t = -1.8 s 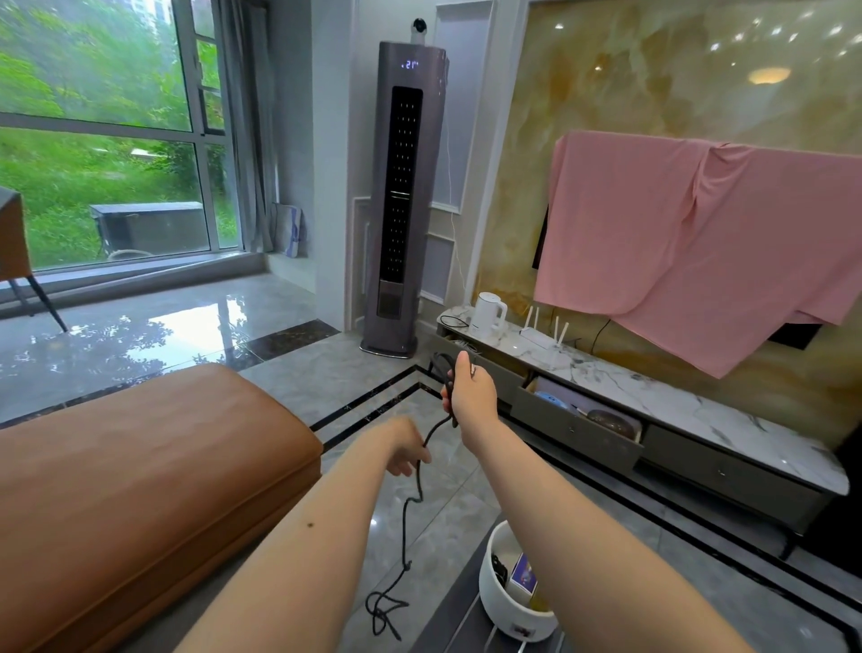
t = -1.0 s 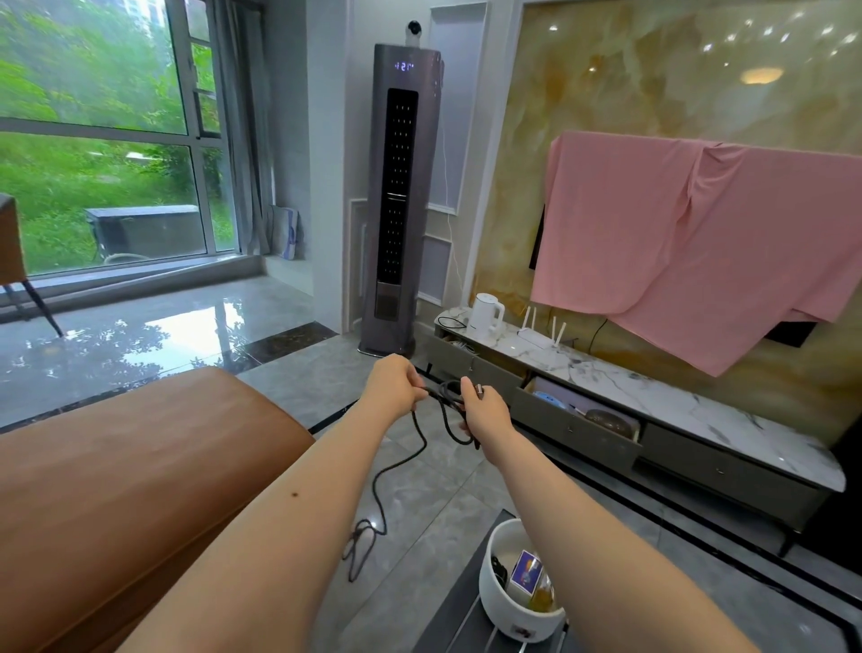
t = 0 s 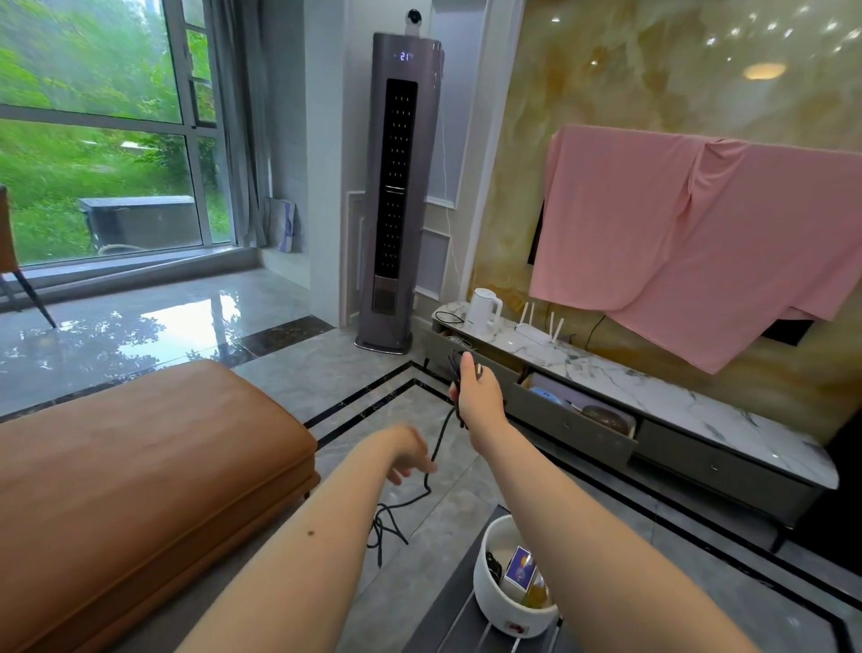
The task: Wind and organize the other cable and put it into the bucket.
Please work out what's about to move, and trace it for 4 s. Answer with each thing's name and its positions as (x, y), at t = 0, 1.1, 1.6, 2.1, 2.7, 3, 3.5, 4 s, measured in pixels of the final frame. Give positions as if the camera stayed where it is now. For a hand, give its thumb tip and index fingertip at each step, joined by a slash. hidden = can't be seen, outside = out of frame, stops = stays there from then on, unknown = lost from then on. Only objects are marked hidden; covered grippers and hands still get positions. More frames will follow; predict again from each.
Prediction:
black USB cable: (457, 394) (443, 422) (450, 415) (464, 412) (448, 441) (461, 432) (490, 423) (488, 427)
left hand: (435, 463)/(421, 451) (423, 385)/(427, 379) (414, 397)/(416, 407) (398, 456)/(391, 458) (427, 417)/(422, 417) (435, 412)/(429, 425) (444, 446)/(437, 453) (437, 447)/(429, 451)
right hand: (467, 352)/(455, 377) (435, 391)/(428, 402) (431, 419)/(440, 409) (447, 400)/(452, 398) (425, 449)/(440, 445) (447, 442)/(452, 432) (478, 407)/(481, 408) (487, 403)/(480, 406)

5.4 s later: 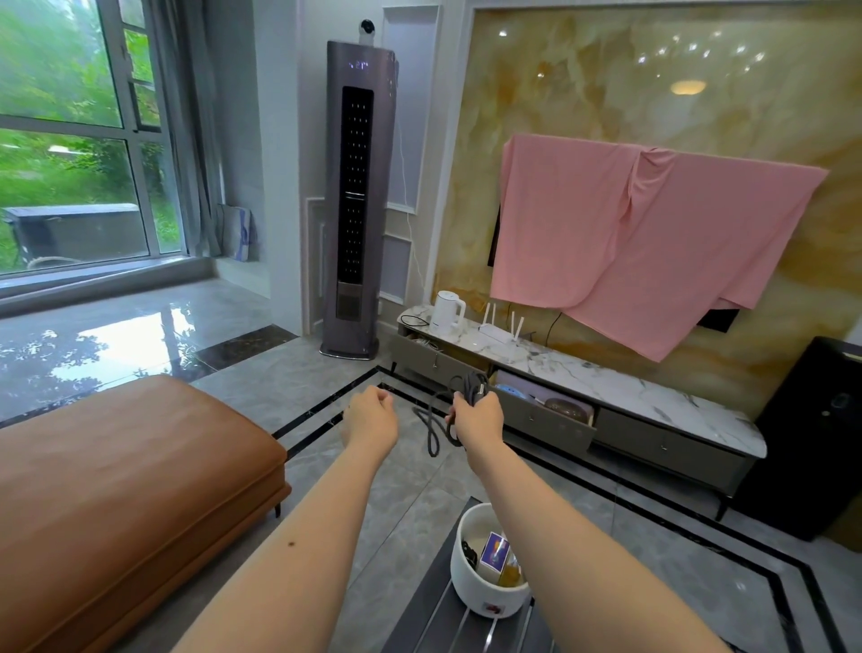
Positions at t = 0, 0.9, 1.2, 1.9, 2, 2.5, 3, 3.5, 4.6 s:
black USB cable: (459, 404) (453, 414) (447, 423) (453, 426) (453, 427) (452, 434) (462, 438) (465, 435) (506, 483)
left hand: (385, 392)/(386, 397) (439, 408)/(438, 413) (435, 411)/(431, 429) (411, 405)/(417, 409) (394, 402)/(407, 404) (436, 420)/(452, 428) (414, 404)/(431, 410) (442, 422)/(452, 425) (480, 462)/(481, 467)
right hand: (461, 393)/(465, 397) (448, 403)/(451, 402) (440, 407)/(438, 411) (434, 410)/(437, 415) (433, 410)/(430, 414) (437, 413)/(422, 421) (446, 419)/(431, 419) (450, 413)/(434, 416) (480, 494)/(493, 488)

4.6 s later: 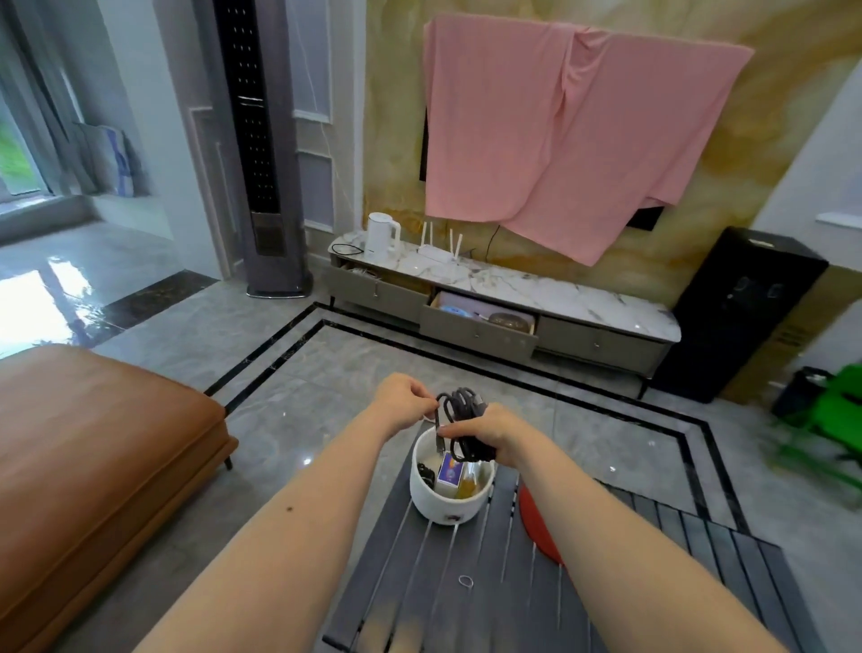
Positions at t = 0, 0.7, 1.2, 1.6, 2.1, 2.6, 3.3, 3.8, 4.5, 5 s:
black USB cable: (462, 420) (536, 509) (512, 541) (509, 550) (454, 471) (406, 429) (381, 433) (395, 438) (398, 416) (393, 431)
white rubber band: (466, 582) (466, 582) (466, 582) (474, 581) (428, 491) (378, 441) (357, 449) (359, 448) (328, 424) (375, 417)
left hand: (432, 402)/(434, 407) (487, 507)/(485, 507) (469, 579)/(461, 573) (469, 577)/(466, 582) (423, 490)/(420, 494) (372, 439)/(370, 445) (344, 452)/(350, 460) (339, 442)/(344, 448) (327, 432)/(323, 404) (386, 432)/(376, 385)
right hand: (435, 436)/(449, 427) (523, 515)/(527, 512) (501, 549)/(508, 538) (500, 560)/(502, 551) (435, 476)/(452, 469) (384, 441)/(399, 431) (367, 450)/(380, 446) (380, 451)/(396, 450) (375, 422)/(387, 417) (380, 455)/(388, 445)

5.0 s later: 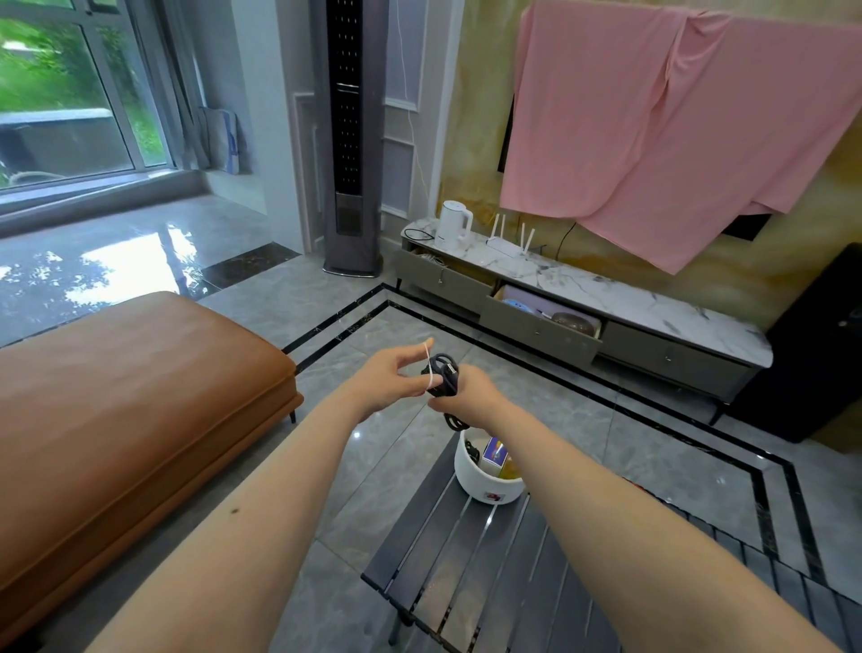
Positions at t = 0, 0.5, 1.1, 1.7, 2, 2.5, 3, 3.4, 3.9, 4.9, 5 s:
black USB cable: (444, 382) (442, 386) (443, 390) (446, 384) (447, 381) (449, 375) (450, 383) (466, 392) (516, 409) (515, 439) (510, 443)
white rubber band: (430, 366) (442, 375) (439, 371) (446, 373) (451, 376) (460, 374) (448, 386) (471, 391) (530, 404) (528, 428) (518, 431)
left hand: (439, 380)/(433, 339) (447, 377)/(448, 360) (442, 376)/(436, 366) (445, 375)/(442, 369) (451, 379)/(442, 369) (460, 382)/(454, 364) (450, 381)/(446, 368) (468, 382)/(464, 377) (524, 398)/(526, 396) (514, 417)/(517, 425) (506, 422)/(510, 429)
right hand: (430, 402)/(438, 394) (437, 410)/(454, 376) (441, 419)/(445, 404) (463, 401)/(461, 390) (464, 394)/(463, 385) (466, 393)/(469, 385) (459, 400)/(462, 391) (479, 411)/(476, 401) (534, 427)/(528, 417) (540, 441)/(546, 425) (532, 438)/(538, 426)

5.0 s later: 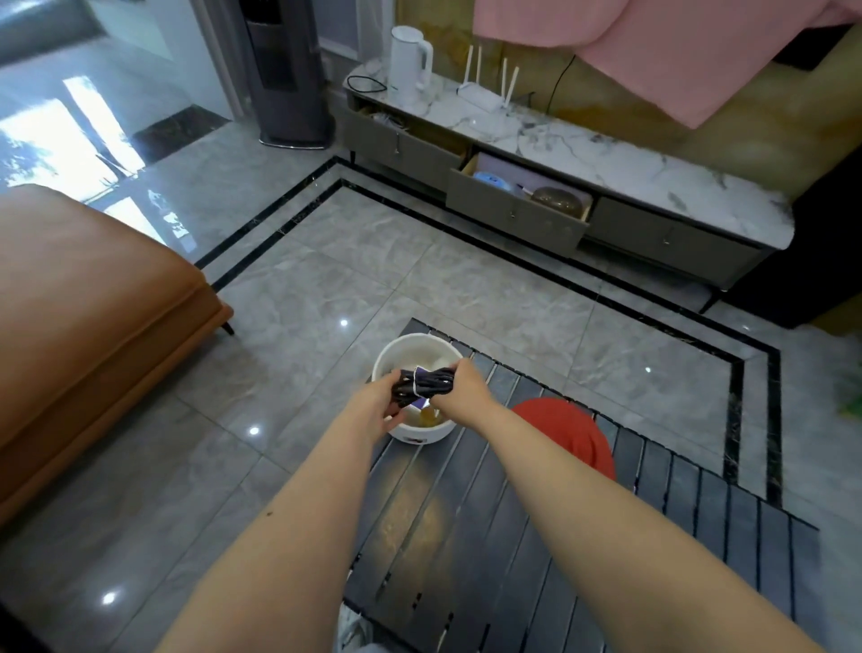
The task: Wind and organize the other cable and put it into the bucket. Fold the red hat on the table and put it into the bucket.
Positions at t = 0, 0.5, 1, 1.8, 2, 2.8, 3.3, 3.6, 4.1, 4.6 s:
black USB cable: (423, 385) (412, 360) (396, 374) (396, 374) (396, 374) (396, 374) (396, 374) hidden hidden hidden
white rubber band: (415, 385) (397, 358) hidden hidden hidden hidden hidden hidden hidden hidden
red hat: (566, 436) (566, 436) (566, 436) (566, 436) (568, 447) (574, 463) (545, 403) (470, 380) (418, 374) (418, 375)
left hand: (401, 372)/(408, 380) (389, 361)/(395, 370) (398, 378)/(403, 382) (525, 445)/(528, 433) (543, 459)/(534, 425) (566, 469)/(539, 423) (532, 378)/(512, 345) (475, 363)/(442, 324) (429, 368)/(394, 334) (433, 370)/(399, 339)
right hand: (431, 395)/(444, 376) (422, 351)/(422, 329) (426, 373)/(428, 361) (588, 448)/(585, 433) (594, 457)/(600, 440) (578, 427)/(567, 436) (574, 362)/(559, 370) (505, 333)/(493, 342) (439, 332)/(432, 344) (439, 342)/(434, 348)

